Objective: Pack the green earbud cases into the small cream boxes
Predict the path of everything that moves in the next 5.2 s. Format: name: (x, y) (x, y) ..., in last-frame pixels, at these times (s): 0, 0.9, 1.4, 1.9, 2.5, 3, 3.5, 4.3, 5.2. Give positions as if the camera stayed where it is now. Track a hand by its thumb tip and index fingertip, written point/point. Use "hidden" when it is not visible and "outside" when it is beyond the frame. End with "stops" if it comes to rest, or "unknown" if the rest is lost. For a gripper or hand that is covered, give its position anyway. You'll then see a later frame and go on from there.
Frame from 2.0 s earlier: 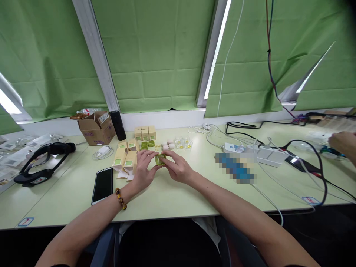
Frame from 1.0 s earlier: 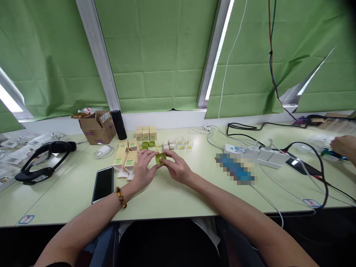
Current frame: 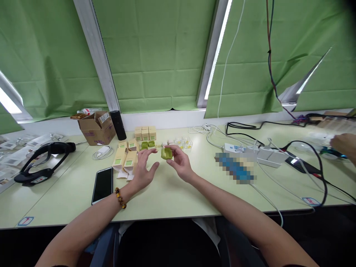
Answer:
green earbud case base: (166, 154) (165, 157) (160, 158) (154, 155) stops
left hand: (157, 162)/(156, 150) (160, 164)/(158, 159) (161, 162)/(158, 154) (157, 158)/(153, 152) (156, 160)/(152, 151) stops
right hand: (167, 159)/(166, 147) (164, 166)/(165, 154) (160, 165)/(159, 157) (174, 150)/(171, 145) (168, 148)/(167, 147) (172, 150)/(167, 150) (168, 152)/(170, 146) (171, 152)/(171, 147) (163, 155)/(164, 148)

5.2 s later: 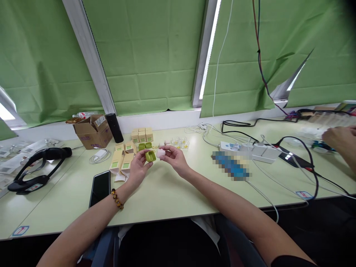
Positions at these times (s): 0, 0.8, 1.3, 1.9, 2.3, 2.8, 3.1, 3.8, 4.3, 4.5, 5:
white rounded earbud insert: (160, 154) (158, 157) (157, 157) (158, 158) (159, 158) (158, 158) (158, 157) (157, 162) stops
left hand: (154, 162)/(149, 151) (155, 165)/(152, 153) (155, 165)/(153, 154) (155, 166)/(154, 154) (155, 165)/(154, 154) (156, 166)/(154, 155) (155, 163)/(153, 151) (156, 161)/(161, 159) (155, 161)/(158, 156) (157, 165)/(160, 156) (157, 162)/(159, 159)
right hand: (160, 157)/(161, 149) (156, 160)/(159, 154) (156, 160)/(159, 156) (157, 160)/(159, 157) (157, 158)/(159, 155) (156, 159)/(159, 157) (158, 157)/(159, 155) (157, 164)/(154, 158) (157, 165)/(153, 159) stops

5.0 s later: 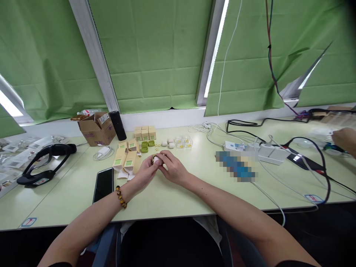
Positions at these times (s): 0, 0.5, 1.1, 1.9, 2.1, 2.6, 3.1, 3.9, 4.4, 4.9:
green earbud case base: (154, 159) (157, 156) (156, 155) (159, 159) (159, 158) (169, 151) (170, 153) (159, 159) (152, 152) (152, 152)
white rounded earbud insert: (158, 161) (161, 157) (160, 157) (165, 156) (167, 156) (170, 155) hidden hidden (155, 154) (153, 154)
left hand: (160, 160)/(162, 157) (156, 158)/(161, 153) (154, 159)/(155, 151) (160, 164)/(156, 154) (161, 166)/(156, 153) (155, 158)/(154, 151) (159, 162)/(159, 157) (163, 165)/(160, 154) (151, 155)/(152, 153) (149, 154)/(150, 154)
right hand: (159, 164)/(154, 155) (163, 161)/(159, 151) (164, 161)/(164, 146) (160, 163)/(159, 154) (160, 165)/(159, 154) (175, 149)/(163, 149) (174, 150)/(163, 148) (163, 167)/(163, 154) (174, 152)/(171, 149) (184, 146)/(180, 147)

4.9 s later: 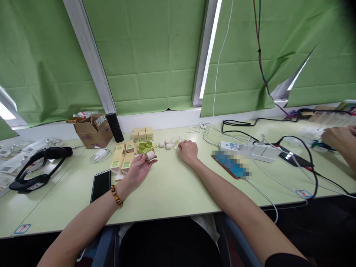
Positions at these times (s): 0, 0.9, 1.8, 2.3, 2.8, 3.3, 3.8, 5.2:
clear plastic case cover: (177, 147) (162, 150) (162, 153) (167, 150) (165, 148) (165, 150) (163, 157) (160, 156)
left hand: (147, 155)/(147, 156) (143, 153)/(146, 153) (144, 153)/(146, 154) (143, 153)/(146, 154) (143, 153)/(145, 154) (145, 154)/(146, 154) (148, 156)/(147, 153) (156, 162)/(149, 150)
right hand: (181, 147)/(177, 148) (168, 148)/(164, 149) (168, 158)/(164, 158) (175, 148)/(173, 152) (172, 145)/(168, 141) (162, 157)/(162, 145) (162, 161)/(159, 152) (154, 165)/(159, 154)

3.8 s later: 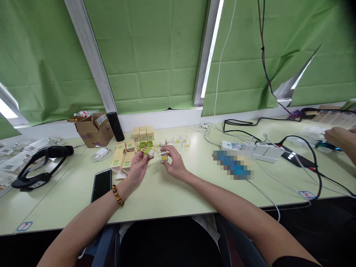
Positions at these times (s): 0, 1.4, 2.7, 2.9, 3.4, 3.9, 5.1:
green earbud case base: (148, 151) (155, 155) (155, 156) (156, 156) (157, 155) (169, 147) (168, 156)
white rounded earbud insert: (151, 153) hidden hidden hidden hidden (172, 150) hidden
clear plastic case cover: (164, 156) (161, 156) (156, 158) (157, 158) (158, 159) (172, 151) (168, 160)
left hand: (149, 155)/(147, 152) (156, 161)/(149, 149) (155, 158)/(152, 154) (155, 157)/(153, 154) (152, 156)/(151, 154) (157, 166)/(160, 167) (139, 165)/(132, 155)
right hand: (162, 160)/(160, 152) (154, 164)/(160, 153) (158, 162)/(156, 153) (158, 161)/(158, 153) (157, 161)/(159, 152) (175, 149)/(168, 145) (164, 164)/(168, 148)

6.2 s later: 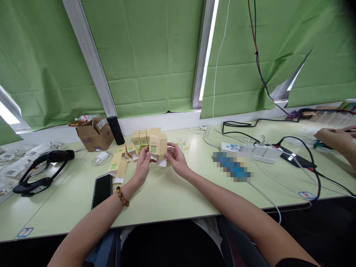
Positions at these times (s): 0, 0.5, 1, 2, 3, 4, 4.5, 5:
small cream box with green label: (157, 147) (157, 149) (158, 150) (154, 149) (151, 159) (155, 156) (155, 155) (158, 154)
left hand: (150, 151)/(153, 148) (152, 155)/(149, 153) (157, 158)/(147, 154) (157, 159)/(156, 150) (155, 163)/(147, 152) (151, 153)/(149, 148) (156, 159)/(151, 147) (156, 162)/(152, 145)
right hand: (164, 153)/(166, 145) (164, 155)/(163, 146) (164, 156)/(163, 147) (162, 157)/(165, 147) (165, 158)/(168, 146) (162, 159)/(158, 150) (160, 160)/(159, 151) (162, 157)/(162, 149)

